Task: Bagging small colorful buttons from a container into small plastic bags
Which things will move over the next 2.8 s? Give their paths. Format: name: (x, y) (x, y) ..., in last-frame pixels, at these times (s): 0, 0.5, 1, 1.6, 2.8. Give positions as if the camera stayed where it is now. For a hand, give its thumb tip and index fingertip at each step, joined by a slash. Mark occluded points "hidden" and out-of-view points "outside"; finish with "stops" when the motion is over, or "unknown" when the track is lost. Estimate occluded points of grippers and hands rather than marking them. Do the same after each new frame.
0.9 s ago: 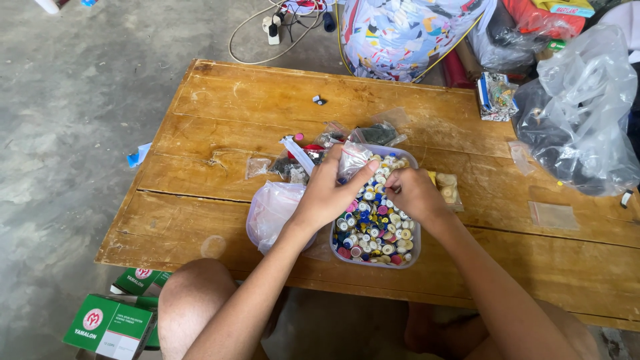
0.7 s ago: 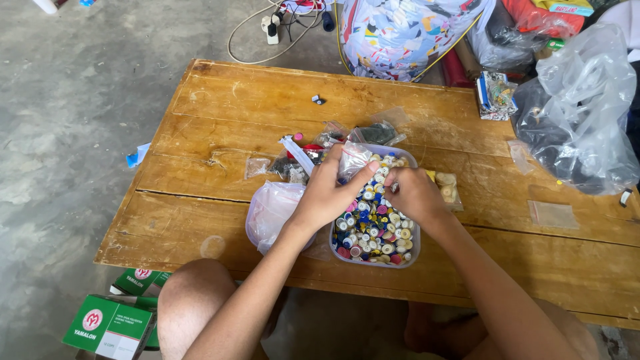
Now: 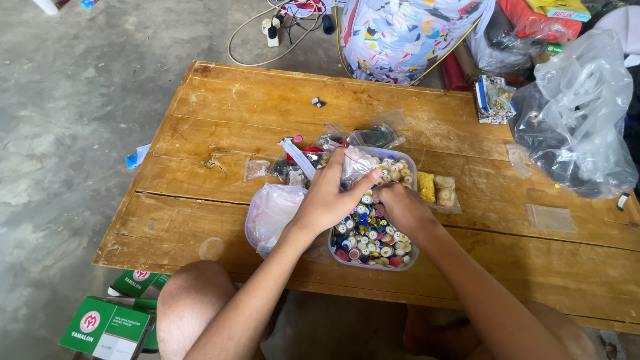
small clear zip bag: (357, 165) (357, 166) (360, 177) (368, 180) (370, 183)
left hand: (378, 169)/(357, 158) (378, 170)/(358, 159) (368, 191)/(368, 173) (374, 200)/(365, 181) (388, 202)/(390, 184)
right hand: (380, 208)/(379, 208) (380, 212)/(379, 212) (389, 185)/(387, 180) (394, 177)/(390, 164) (385, 187)/(379, 164)

